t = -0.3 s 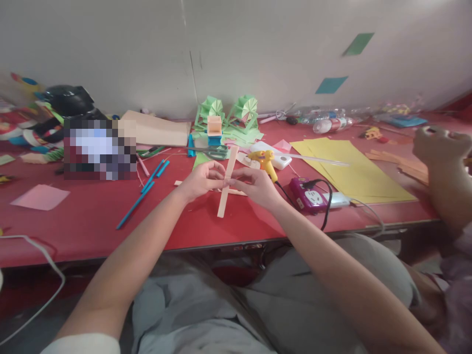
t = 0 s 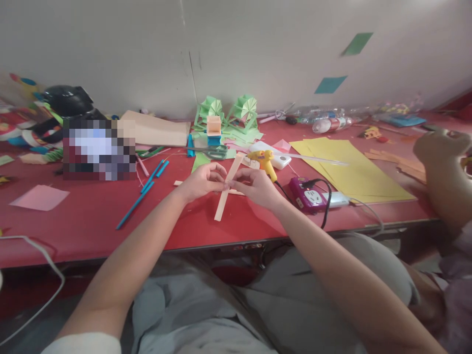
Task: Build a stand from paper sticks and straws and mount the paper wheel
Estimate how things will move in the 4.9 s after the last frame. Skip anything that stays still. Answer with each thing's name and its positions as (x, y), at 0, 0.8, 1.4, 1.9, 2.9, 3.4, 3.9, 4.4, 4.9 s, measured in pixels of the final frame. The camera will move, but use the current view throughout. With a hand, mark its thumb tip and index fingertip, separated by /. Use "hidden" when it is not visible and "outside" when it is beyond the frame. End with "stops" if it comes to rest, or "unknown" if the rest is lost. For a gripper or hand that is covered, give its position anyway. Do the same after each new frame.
peach paper strip: (227, 185) (229, 184) (228, 177) (228, 180) (221, 164) (229, 178) (237, 172) (239, 171) (241, 168)
left hand: (232, 187)/(226, 178) (235, 185)/(230, 185) (234, 179)/(232, 183) (232, 172)/(232, 177) (225, 166)/(221, 161) (233, 181)/(229, 177) (229, 179)/(225, 178) (226, 175)/(224, 174) (223, 172)/(220, 170)
right hand: (227, 183)/(229, 184) (232, 183)/(230, 189) (235, 181)/(231, 189) (236, 183)/(228, 181) (223, 184)/(225, 183) (229, 183)/(226, 179) (239, 169)/(241, 175) (241, 167)/(240, 174) (244, 164)/(243, 173)

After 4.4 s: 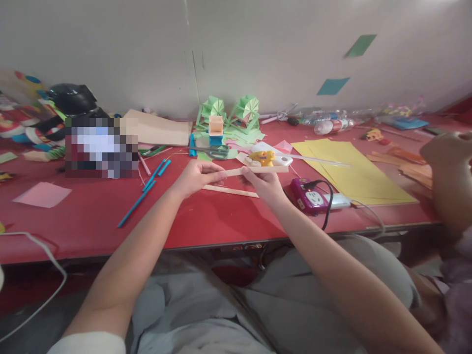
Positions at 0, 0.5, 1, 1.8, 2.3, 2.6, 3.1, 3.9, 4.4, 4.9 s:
peach paper strip: (240, 171) (243, 168) (245, 167) (238, 172) (240, 174) (236, 179) (232, 184) (229, 190) (223, 177) (227, 172)
left hand: (228, 175)/(226, 174) (224, 172)/(221, 170) (224, 169)/(218, 172) (228, 182)/(223, 185) (228, 185)/(223, 187) (231, 185)/(226, 192) (230, 181)/(227, 189) (234, 175)/(233, 175) (226, 165)/(223, 159) (222, 166)/(215, 165)
right hand: (242, 167)/(242, 174) (246, 164)/(244, 173) (246, 163)/(245, 171) (235, 174)/(237, 178) (236, 176)/(236, 181) (234, 181)/(231, 184) (234, 183)/(230, 188) (237, 191)/(225, 168) (224, 197)/(220, 167) (236, 175)/(234, 180)

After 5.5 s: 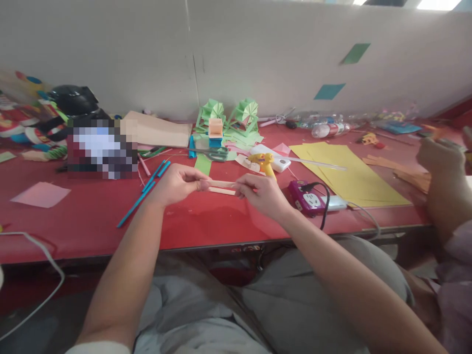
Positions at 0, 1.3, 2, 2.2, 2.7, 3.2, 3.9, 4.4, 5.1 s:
peach paper strip: (221, 184) (221, 198) (222, 202) (224, 201) (228, 189) (225, 196) (225, 202) (224, 200) (223, 194)
left hand: (213, 186)/(211, 184) (207, 196)/(209, 199) (216, 201)/(222, 204) (218, 202)/(223, 201) (204, 189)/(205, 192) (217, 199)/(216, 192) (221, 202)/(222, 205) (220, 202)/(221, 202) (215, 194)/(215, 189)
right hand: (238, 185)/(236, 192) (237, 200)/(233, 204) (231, 207)/(226, 209) (230, 202)/(222, 206) (235, 196)/(239, 202) (232, 199)/(235, 208) (231, 204)/(227, 211) (228, 201)/(227, 208) (232, 194)/(226, 186)

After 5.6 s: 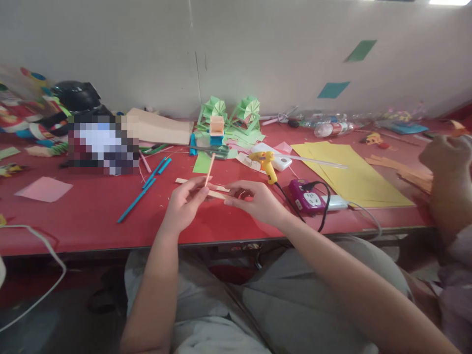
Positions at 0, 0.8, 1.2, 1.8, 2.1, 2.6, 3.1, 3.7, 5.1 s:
peach paper strip: (218, 195) (216, 186) (218, 187) (222, 185) (222, 184) (220, 182) (220, 183) (206, 194) (212, 215)
peach paper strip: (222, 188) (222, 188) (222, 188) (222, 188) (222, 188) (222, 188) (222, 188) (225, 189) (249, 164)
left hand: (211, 187)/(211, 178) (199, 179)/(192, 173) (207, 184)/(204, 175) (204, 185)/(204, 186) (207, 187)/(206, 193) (203, 185)/(203, 192) (201, 182)/(206, 182) (194, 179)/(195, 179) (209, 191)/(214, 189)
right hand: (224, 200)/(223, 192) (231, 186)/(233, 187) (230, 188)/(231, 187) (235, 183)/(231, 182) (237, 186)/(234, 183) (240, 180)/(229, 178) (239, 179)/(235, 182) (238, 186)/(236, 181) (235, 181)/(237, 182)

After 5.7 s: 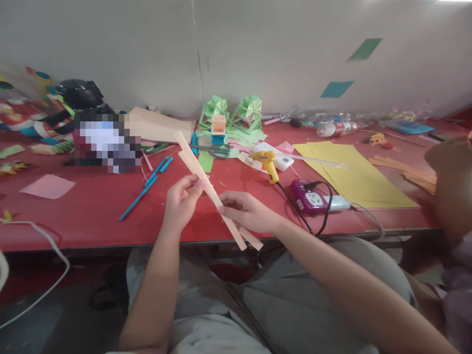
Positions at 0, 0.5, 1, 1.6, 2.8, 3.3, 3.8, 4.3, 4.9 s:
peach paper strip: (214, 201) (208, 199) (208, 198) (210, 191) (215, 190) (217, 191) (219, 193) (219, 193) (211, 200)
left hand: (205, 180)/(205, 179) (193, 174)/(193, 172) (198, 177)/(184, 170) (188, 174)/(163, 157) (204, 180)/(194, 173) (192, 175)/(180, 162) (196, 176)/(184, 164) (200, 176)/(189, 169) (206, 180)/(198, 174)
right hand: (216, 209)/(222, 213) (217, 212)/(218, 216) (219, 209)/(225, 204) (228, 199)/(226, 207) (226, 195)/(213, 185) (226, 196)/(215, 186) (228, 198)/(217, 191) (224, 197)/(217, 196) (223, 204)/(212, 204)

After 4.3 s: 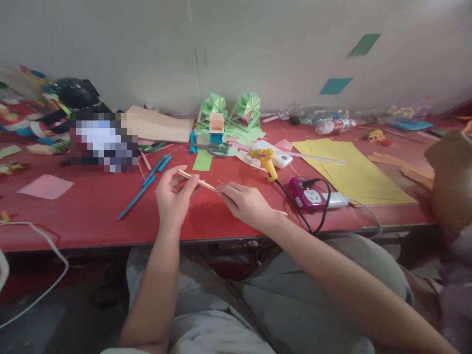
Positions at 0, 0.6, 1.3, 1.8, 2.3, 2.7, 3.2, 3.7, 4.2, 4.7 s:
peach paper strip: (218, 192) (209, 199) (212, 197) (216, 191) (224, 201) (223, 203) (226, 205) (223, 212) (224, 218) (227, 195)
peach paper strip: (218, 191) (209, 198) (212, 196) (216, 190) (223, 200) (223, 202) (226, 205) (223, 212) (224, 217) (227, 192)
left hand: (198, 174)/(187, 168) (204, 178)/(196, 173) (214, 186)/(211, 188) (213, 189)/(196, 184) (221, 200)/(221, 200) (215, 199)/(220, 204) (220, 202)/(223, 208) (223, 208)/(222, 217) (225, 221)/(223, 223) (210, 199)/(211, 204)
right hand: (223, 195)/(215, 194) (222, 202)/(211, 202) (224, 205)/(210, 204) (225, 193)/(215, 193) (235, 202)/(227, 204) (233, 201)/(228, 206) (233, 202)/(230, 208) (224, 210)/(224, 214) (224, 223)/(225, 223) (232, 193)/(229, 181)

